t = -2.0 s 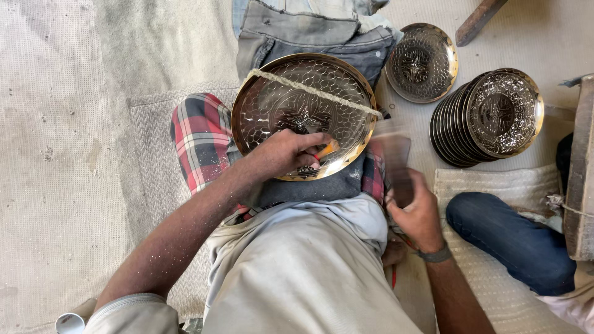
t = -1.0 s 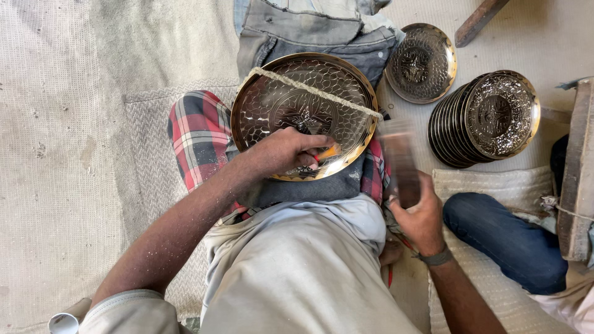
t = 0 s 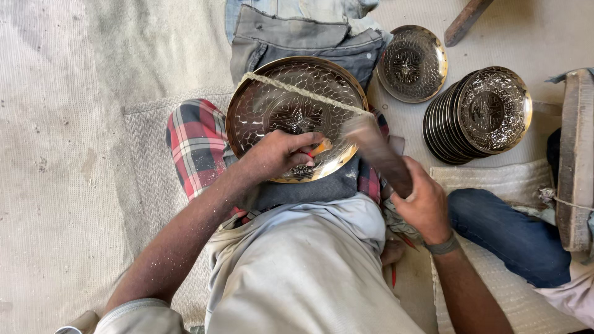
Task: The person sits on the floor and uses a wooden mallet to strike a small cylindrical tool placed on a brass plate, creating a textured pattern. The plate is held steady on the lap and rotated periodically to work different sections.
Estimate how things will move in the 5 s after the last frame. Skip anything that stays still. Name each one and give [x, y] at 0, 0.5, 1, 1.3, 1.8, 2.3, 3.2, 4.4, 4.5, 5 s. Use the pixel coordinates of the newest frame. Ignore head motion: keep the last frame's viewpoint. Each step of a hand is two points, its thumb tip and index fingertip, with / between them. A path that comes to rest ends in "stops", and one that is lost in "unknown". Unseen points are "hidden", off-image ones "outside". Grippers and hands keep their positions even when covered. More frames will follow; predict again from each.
wooden mallet stick: [386, 163] [379, 171] [410, 149] [386, 151] [380, 163] [384, 158] [378, 164] [397, 165] [465, 163] [388, 147]
small orange-handled engraving tool: [316, 149] [316, 148] [315, 143] [316, 142] [318, 141] [318, 141] [321, 146] [322, 146] [322, 144] [271, 146]
left hand: [312, 162]/[325, 136] [312, 160]/[327, 137] [314, 158]/[323, 128] [316, 155]/[322, 126] [316, 157]/[327, 129] [316, 157]/[328, 131] [316, 157]/[333, 134] [318, 158]/[334, 133] [318, 158]/[333, 132] [283, 159]/[270, 140]
right hand: [390, 190]/[404, 159] [391, 193]/[403, 162] [399, 180]/[417, 155] [393, 187]/[405, 152] [391, 183]/[410, 150] [394, 191]/[405, 159] [389, 188]/[407, 158] [397, 192]/[411, 169] [407, 182]/[427, 170] [369, 188]/[398, 145]

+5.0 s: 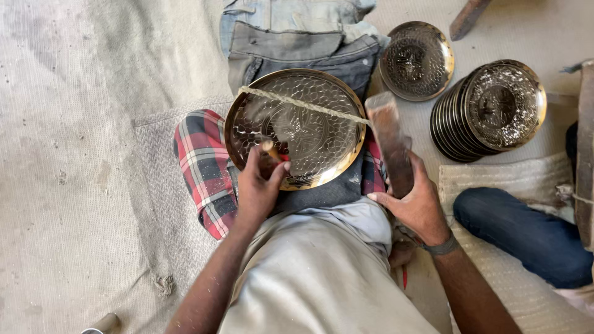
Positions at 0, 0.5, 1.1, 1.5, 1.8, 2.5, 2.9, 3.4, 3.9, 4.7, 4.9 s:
wooden mallet stick: [393, 150] [330, 106] [357, 131] [356, 135] [368, 137] [324, 128] [328, 127] [346, 137] [357, 139] [349, 130] [372, 130]
small orange-handled engraving tool: [275, 153] [268, 162] [272, 161] [274, 166] [272, 165] [261, 164] [262, 164] [263, 172] [262, 174] [235, 165] [284, 142]
left hand: [287, 166]/[273, 146] [284, 171]/[266, 156] [282, 170]/[265, 152] [282, 171]/[267, 154] [284, 173]/[269, 159] [276, 172]/[260, 159] [275, 173]/[259, 159] [274, 172]/[261, 159] [274, 171]/[265, 167] [253, 163]/[238, 156] [291, 156]/[282, 133]
right hand: [374, 192]/[403, 148] [352, 146]/[336, 100] [363, 139]/[339, 108] [361, 141]/[334, 105] [366, 142]/[345, 114] [342, 138]/[315, 105] [361, 138]/[329, 108] [339, 145]/[319, 113] [350, 146]/[322, 115] [356, 143]/[335, 108] [381, 161]/[391, 123]

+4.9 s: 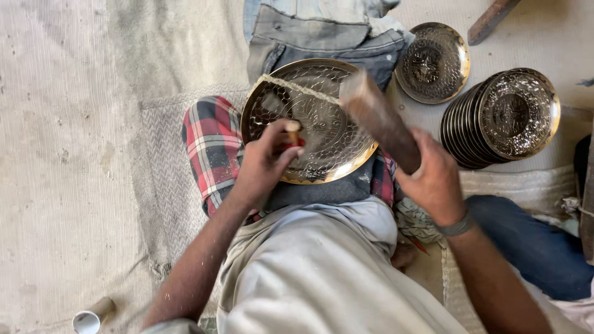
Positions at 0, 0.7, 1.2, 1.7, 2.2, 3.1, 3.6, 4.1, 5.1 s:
wooden mallet stick: [386, 128] [386, 174] [410, 156] [414, 155] [402, 163] [383, 169] [404, 174] [427, 171] [413, 178]
small orange-handled engraving tool: [293, 135] [321, 154] [322, 147] [322, 149] [322, 149] [321, 154] [324, 160] stops
left hand: [300, 150]/[292, 126] [318, 166]/[330, 142] [316, 161]/[325, 136] [317, 163]/[327, 137] [318, 163]/[329, 138] [317, 164]/[332, 142] [316, 171]/[337, 151] stops
right hand: [393, 161]/[407, 123] [394, 191]/[401, 167] [395, 187]/[415, 162] [398, 185]/[418, 158] [400, 190]/[421, 161] [392, 200]/[405, 171] [393, 191]/[409, 172] [396, 191]/[415, 179] [390, 193]/[407, 178]

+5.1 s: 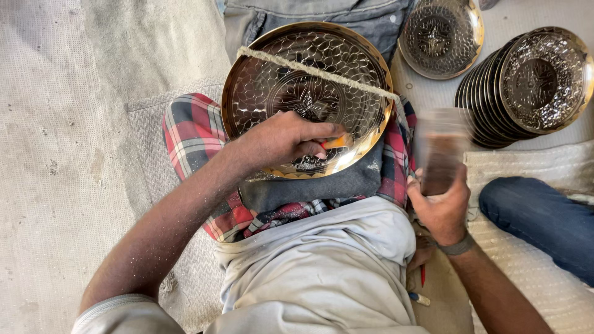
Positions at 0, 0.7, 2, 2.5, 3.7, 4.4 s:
wooden mallet stick: [441, 158] [400, 161] [434, 166] [414, 164] [416, 166] [347, 123]
small orange-handled engraving tool: [334, 143] [334, 144] [335, 151] [333, 151] [324, 137] [253, 145]
left hand: [328, 156]/[347, 130] [324, 153]/[347, 130] [326, 164]/[346, 142] [323, 164]/[345, 141] [320, 145]/[339, 128] [270, 141]/[245, 121]
right hand: [414, 178]/[433, 158] [407, 195]/[422, 162] [413, 184]/[431, 161] [413, 189]/[432, 160] [410, 191]/[427, 163] [366, 141]/[339, 101]

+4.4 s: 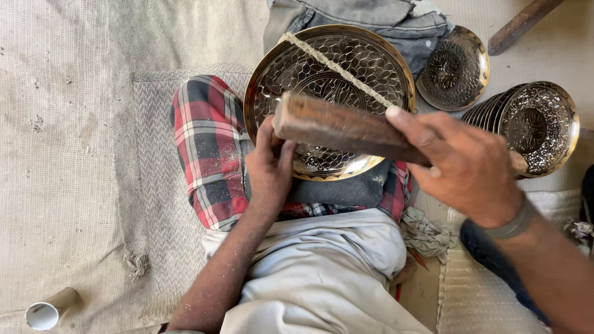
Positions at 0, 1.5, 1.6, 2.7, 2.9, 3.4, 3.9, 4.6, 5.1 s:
wooden mallet stick: [388, 135] [377, 112] [391, 129] [467, 92] [399, 121] [425, 149] [413, 122] [430, 150] [422, 112]
small orange-handled engraving tool: [278, 139] [288, 125] [281, 146] [311, 128] [311, 129] [310, 131] [312, 129] [317, 137] [305, 109]
left hand: [294, 139]/[277, 114] [298, 137]/[284, 115] [301, 137]/[290, 123] [313, 144]/[307, 116] [315, 144]/[308, 116] [314, 147]/[307, 116] [313, 146]/[309, 114] [319, 149]/[316, 117] [311, 127]/[305, 97]
right hand: [396, 157]/[392, 113] [415, 148]/[389, 85] [437, 139]/[389, 98] [421, 155]/[464, 92] [425, 163]/[427, 100] [447, 158]/[410, 118] [434, 170]/[443, 107] [442, 165]/[420, 123] [387, 154]/[436, 116]

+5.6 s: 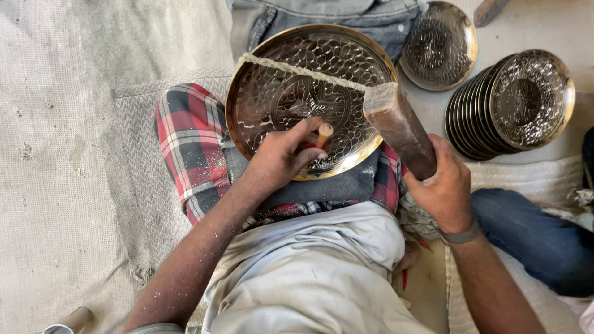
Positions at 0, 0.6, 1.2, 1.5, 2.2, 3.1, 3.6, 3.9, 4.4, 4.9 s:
wooden mallet stick: [403, 135] [425, 153] [415, 150] [418, 138] [412, 148] [443, 160] [414, 170] [404, 175] [444, 174] [464, 178]
small orange-handled engraving tool: [323, 137] [324, 140] [328, 137] [329, 138] [330, 143] [337, 151] [337, 153] [338, 152] [336, 156] [338, 161]
left hand: [324, 157]/[322, 123] [325, 157]/[329, 122] [326, 156]/[333, 122] [327, 157]/[333, 123] [325, 160]/[334, 127] [330, 167]/[345, 139] [328, 167]/[345, 141] [328, 168]/[347, 142] [325, 167]/[347, 144] [328, 175]/[353, 150]
right hand: [408, 168]/[427, 136] [433, 169]/[429, 135] [430, 178]/[437, 136] [427, 179]/[444, 133] [428, 180]/[438, 141] [415, 191]/[434, 167] [416, 200]/[434, 166] [413, 203]/[427, 170] [416, 195]/[431, 176] [413, 194]/[446, 171]

